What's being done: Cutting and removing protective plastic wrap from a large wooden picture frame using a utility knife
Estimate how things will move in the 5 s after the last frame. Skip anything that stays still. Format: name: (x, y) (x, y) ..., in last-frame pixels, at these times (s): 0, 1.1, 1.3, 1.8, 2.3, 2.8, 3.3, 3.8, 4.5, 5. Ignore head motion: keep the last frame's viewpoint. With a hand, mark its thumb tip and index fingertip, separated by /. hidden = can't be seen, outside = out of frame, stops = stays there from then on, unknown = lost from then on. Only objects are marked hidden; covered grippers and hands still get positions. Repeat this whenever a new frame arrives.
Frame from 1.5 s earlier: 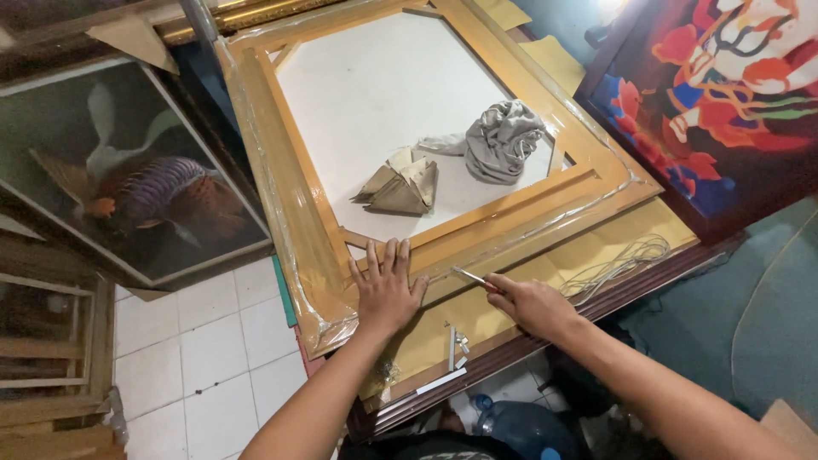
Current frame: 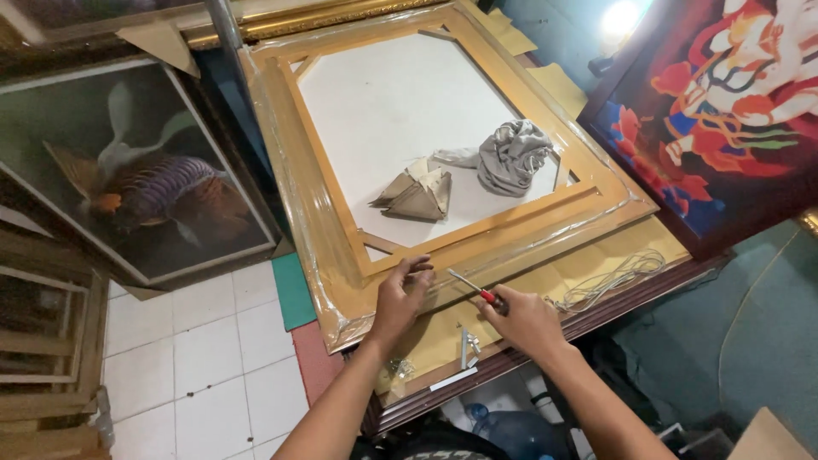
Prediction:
red-handled tool with metal shaft: (482, 293) (467, 344) (495, 322) (533, 275) (527, 276) (525, 277) (509, 284) (524, 276) (500, 232) (498, 242)
left hand: (433, 277)/(432, 259) (403, 327)/(375, 341) (434, 316)/(415, 318) (476, 268)/(447, 231) (476, 264)/(448, 232) (474, 266)/(447, 233) stops
right hand: (482, 309)/(489, 306) (467, 368)/(474, 352) (492, 328)/(497, 326) (538, 281)/(533, 281) (530, 282)/(532, 286) (533, 279)/(530, 292) (519, 288)/(504, 303) (526, 281)/(530, 289) (500, 257)/(508, 255) (500, 264)/(506, 259)

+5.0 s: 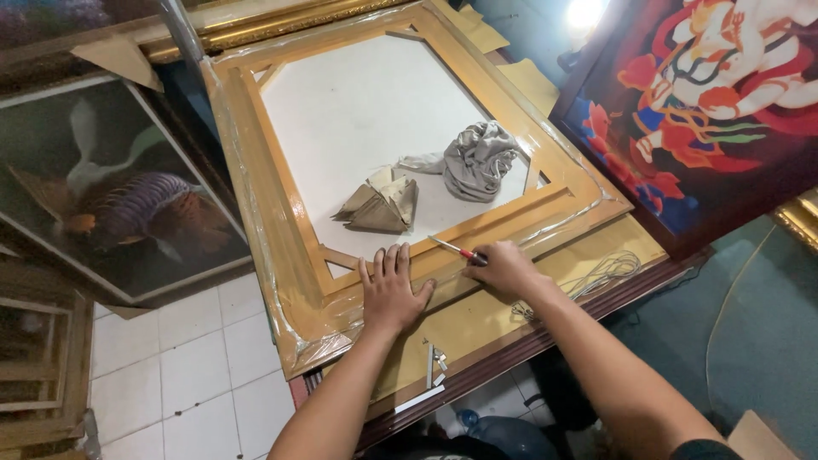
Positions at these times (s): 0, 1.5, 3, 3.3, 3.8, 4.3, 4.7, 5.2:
red-handled tool with metal shaft: (463, 252) (456, 253) (391, 354) (407, 373) (450, 347) (523, 276) (536, 269) (527, 267)
left hand: (430, 283)/(405, 248) (431, 283)/(405, 248) (279, 330)/(294, 341) (343, 357)/(346, 332) (383, 326)/(375, 328) (451, 285)/(442, 282) (481, 258)/(463, 230) (480, 261)/(463, 230)
right hand: (464, 275)/(472, 269) (459, 273)/(475, 270) (375, 385)/(384, 371) (379, 395)/(398, 384) (433, 364)/(433, 362) (527, 290)/(525, 281) (539, 278)/(534, 267) (536, 280)/(530, 275)

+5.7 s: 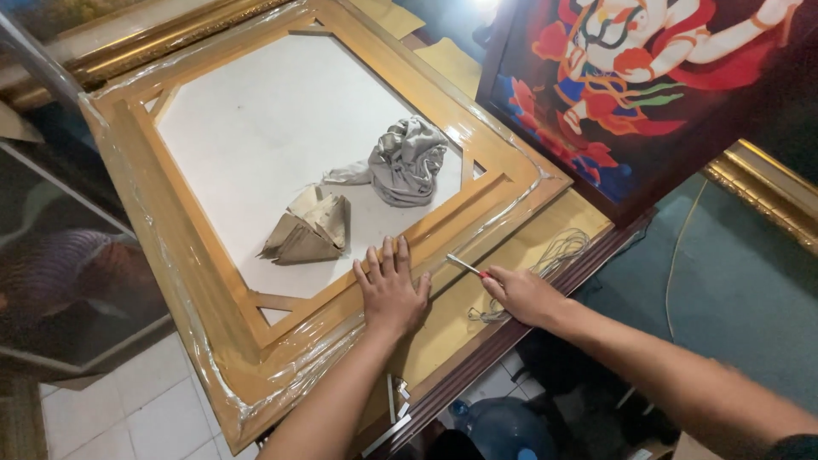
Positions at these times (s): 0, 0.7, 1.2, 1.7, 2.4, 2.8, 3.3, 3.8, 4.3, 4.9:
red-handled tool with metal shaft: (479, 272) (476, 265) (465, 274) (441, 318) (381, 362) (393, 425) (430, 383) (505, 278) (517, 242) (515, 236)
left hand: (424, 276)/(401, 242) (424, 277)/(401, 243) (424, 277)/(410, 242) (379, 331)/(381, 323) (277, 456)/(284, 434) (233, 431)/(247, 454) (279, 408)/(305, 406) (436, 306)/(433, 290) (465, 275)/(459, 246) (462, 273)/(458, 246)
right hand: (482, 281)/(487, 287) (482, 279)/(487, 273) (470, 285)/(473, 280) (448, 333)/(448, 320) (373, 381)/(383, 363) (376, 448)/(395, 423) (422, 405)/(436, 385) (506, 292)/(507, 277) (524, 251)/(516, 239) (525, 246)/(518, 237)

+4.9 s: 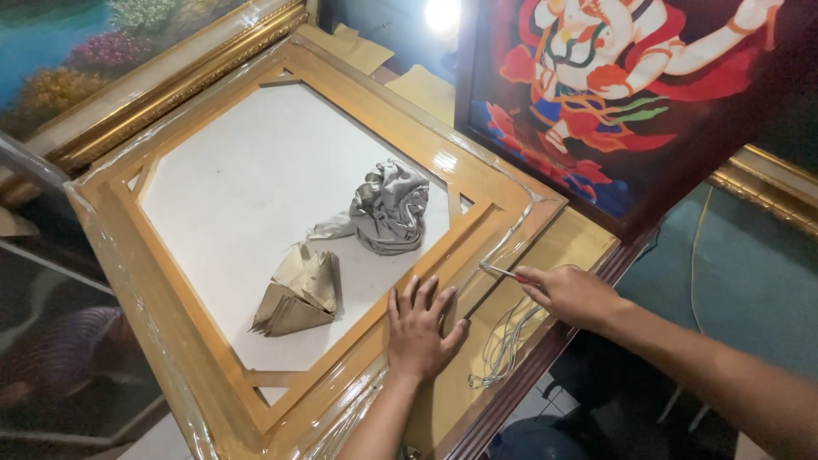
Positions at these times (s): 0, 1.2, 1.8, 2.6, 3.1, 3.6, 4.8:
red-handled tool with metal shaft: (514, 275) (510, 281) (512, 253) (474, 263) (474, 259) (514, 281) (506, 283)
right hand: (525, 286)/(518, 274) (514, 287)/(521, 296) (504, 277)/(509, 272) (483, 266)/(483, 263) (486, 267)/(487, 259) (515, 282)/(528, 302) (505, 279)/(513, 305)

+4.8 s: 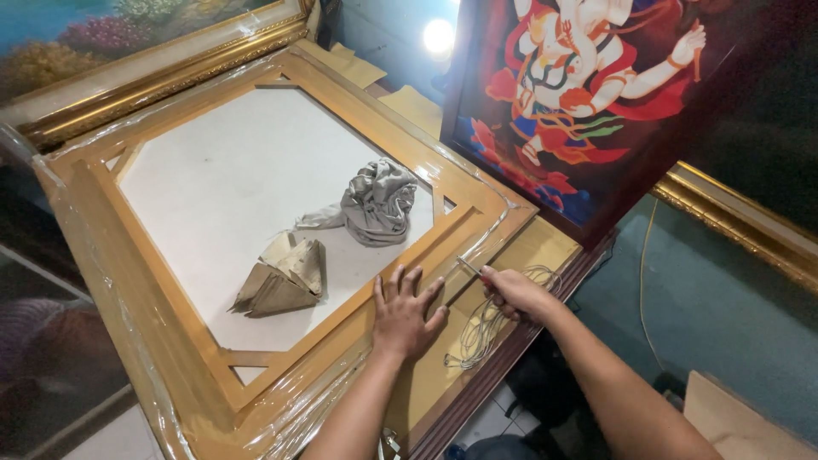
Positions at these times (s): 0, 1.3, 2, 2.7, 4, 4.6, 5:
red-handled tool with metal shaft: (481, 275) (448, 240) (445, 244) (450, 206) outside (436, 373) (523, 257)
left hand: (443, 310)/(441, 284) (442, 310)/(440, 285) (441, 311)/(439, 285) (443, 313)/(440, 286) outside (334, 431)/(342, 418) (458, 307)/(457, 272)
right hand: (480, 270)/(486, 296) (452, 254)/(465, 255) (450, 263)/(457, 261) (447, 225)/(454, 231) outside (432, 396)/(438, 368) (523, 274)/(518, 251)

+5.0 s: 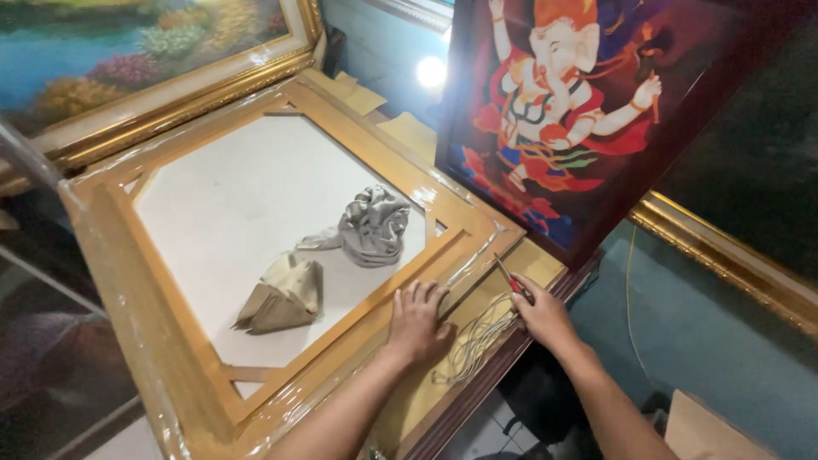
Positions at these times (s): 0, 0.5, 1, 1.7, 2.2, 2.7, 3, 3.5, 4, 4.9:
red-handled tool with metal shaft: (513, 281) (520, 243) (515, 242) (516, 258) (513, 225) (509, 196) (514, 206) (444, 354) (321, 453) (469, 360)
left hand: (450, 329)/(450, 295) (479, 295)/(479, 259) (480, 293)/(478, 259) (485, 295)/(482, 258) (482, 290)/(480, 259) (481, 290)/(480, 259) (483, 293)/(479, 260) (385, 370)/(381, 343) outside (329, 446)/(334, 414)
right hand: (512, 298)/(508, 274) (530, 251)/(518, 242) (537, 250)/(516, 243) (521, 266)/(513, 255) (507, 246)/(512, 237) (499, 221)/(504, 213) (496, 238)/(504, 227) (424, 392)/(439, 374) outside (470, 383)/(471, 363)

